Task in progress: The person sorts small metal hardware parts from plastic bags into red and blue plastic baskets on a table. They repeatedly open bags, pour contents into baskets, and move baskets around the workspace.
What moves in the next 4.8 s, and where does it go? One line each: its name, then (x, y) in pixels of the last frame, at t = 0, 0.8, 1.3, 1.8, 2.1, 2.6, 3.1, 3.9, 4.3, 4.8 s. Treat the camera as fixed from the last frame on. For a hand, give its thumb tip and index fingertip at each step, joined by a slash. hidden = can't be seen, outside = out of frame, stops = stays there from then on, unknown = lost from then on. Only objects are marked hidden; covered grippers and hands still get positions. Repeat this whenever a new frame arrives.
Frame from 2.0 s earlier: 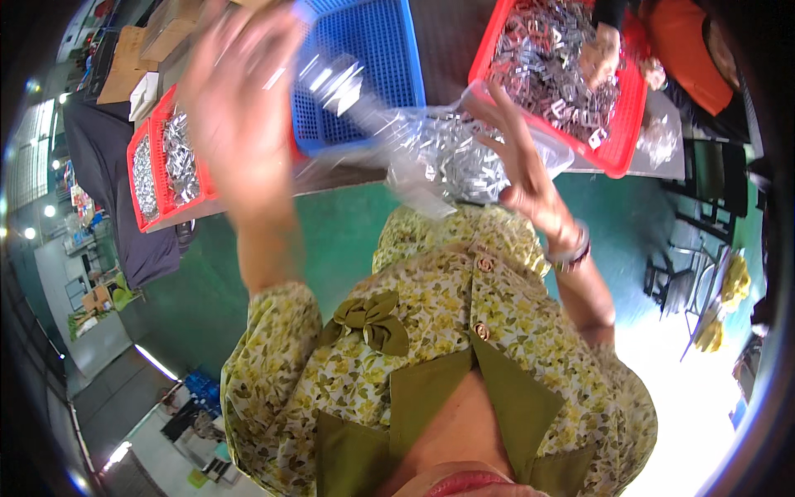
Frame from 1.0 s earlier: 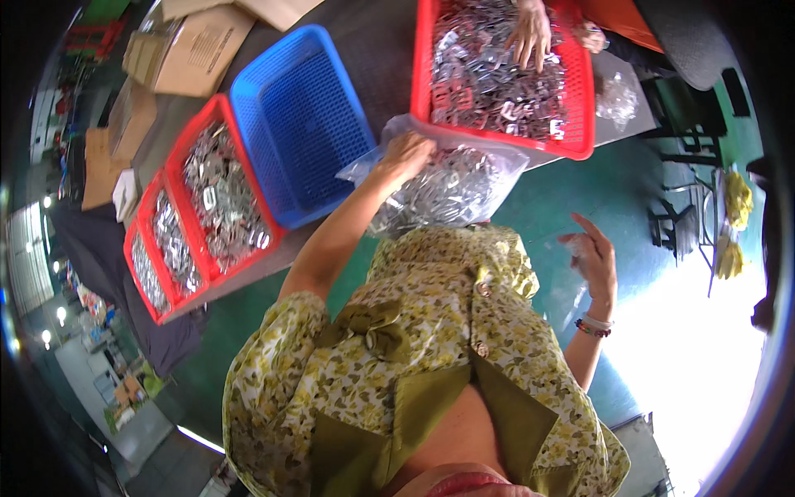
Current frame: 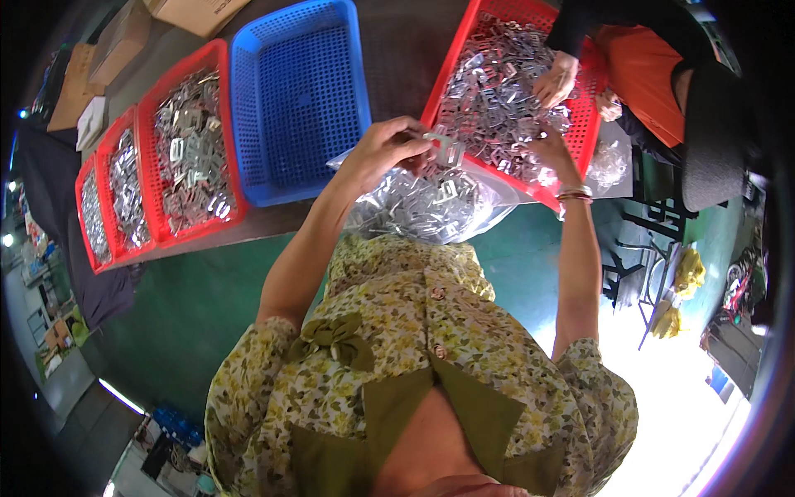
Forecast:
large clear plastic bag: (429, 201) (429, 201) (421, 191) (416, 197) (395, 219) (422, 145) (405, 124) (372, 129) (382, 125) (460, 103)
strip of clear plastic: hidden (563, 215) (502, 262) hidden hidden hidden hidden hidden hidden hidden
left hand: (429, 143)/(431, 139) (420, 162)/(419, 149) (377, 189)/(337, 161) (363, 185)/(358, 180) (303, 188)/(292, 177) (338, 129)/(355, 136) (381, 160)/(392, 160) (432, 42)/(401, 20) (399, 7)/(400, 6) outside
right hand: (526, 140)/(527, 138) (544, 194)/(548, 172) (486, 250)/(510, 210) (489, 212)/(488, 201) (517, 201)/(540, 167) (454, 43)/(487, 54) (352, 42)/(377, 28) (432, 228)/(446, 226) (439, 220)/(440, 224) (546, 264)/(560, 263)

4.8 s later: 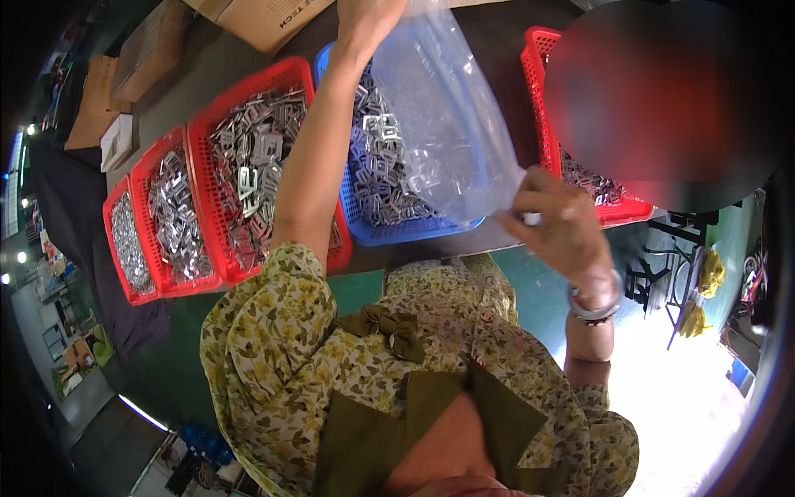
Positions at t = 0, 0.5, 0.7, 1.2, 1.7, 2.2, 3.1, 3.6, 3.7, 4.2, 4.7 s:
large clear plastic bag: (441, 124) (523, 96) (575, 130) hidden outside stops
large red basket of metal parts: (574, 143) (574, 143) (574, 143) (568, 129) (560, 147) (554, 131) (497, 119) (491, 129) (491, 130) (493, 129) (505, 126)
strip of clear plastic: hidden hidden hidden (594, 326) (606, 316) (614, 309) (583, 278) (583, 289) (584, 294) (586, 298) (604, 296)
left hand: outside outside (517, 157)/(546, 50) unknown
right hand: (507, 216)/(520, 217) (624, 129)/(615, 122) (581, 137)/(572, 127) (617, 265)/(608, 272) (630, 301)/(624, 296) (633, 255)/(632, 250) (590, 215)/(590, 210) (592, 221)/(589, 221) (589, 227)/(586, 229) (583, 232)/(577, 235) (634, 259)/(633, 235)

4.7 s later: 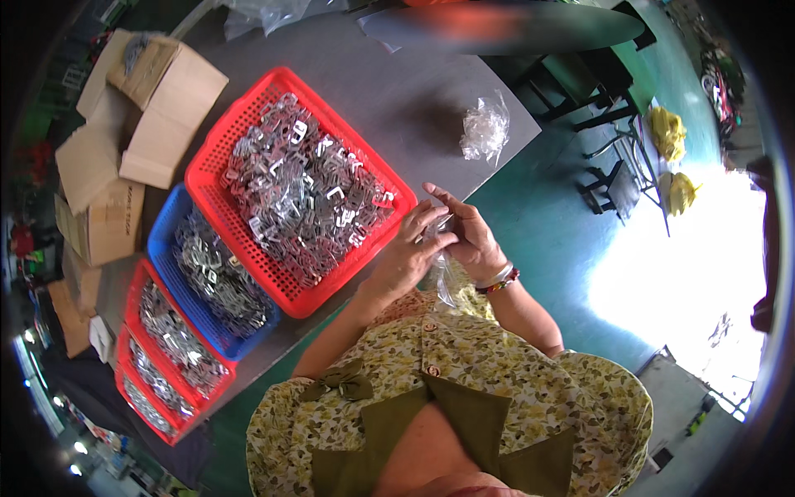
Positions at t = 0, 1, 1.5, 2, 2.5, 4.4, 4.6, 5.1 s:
crumpled wad of clear plastic scraps: (484, 129) (480, 132) (524, 150) (568, 108) (583, 182) (527, 198) (578, 188) (600, 195)
left hand: (440, 254)/(453, 232) (486, 161)/(478, 122) (503, 175)/(515, 133) (572, 139)/(567, 86) (594, 217)/(609, 164) (311, 313)/(281, 300) (237, 289)/(211, 293) (214, 313)/(206, 309)
right hand: (447, 213)/(436, 193) (502, 128)/(487, 140) (589, 82)/(552, 69) (616, 117)/(590, 96) (589, 184)/(566, 166) (511, 198)/(513, 163) (566, 183)/(577, 154) (583, 204)/(595, 180)

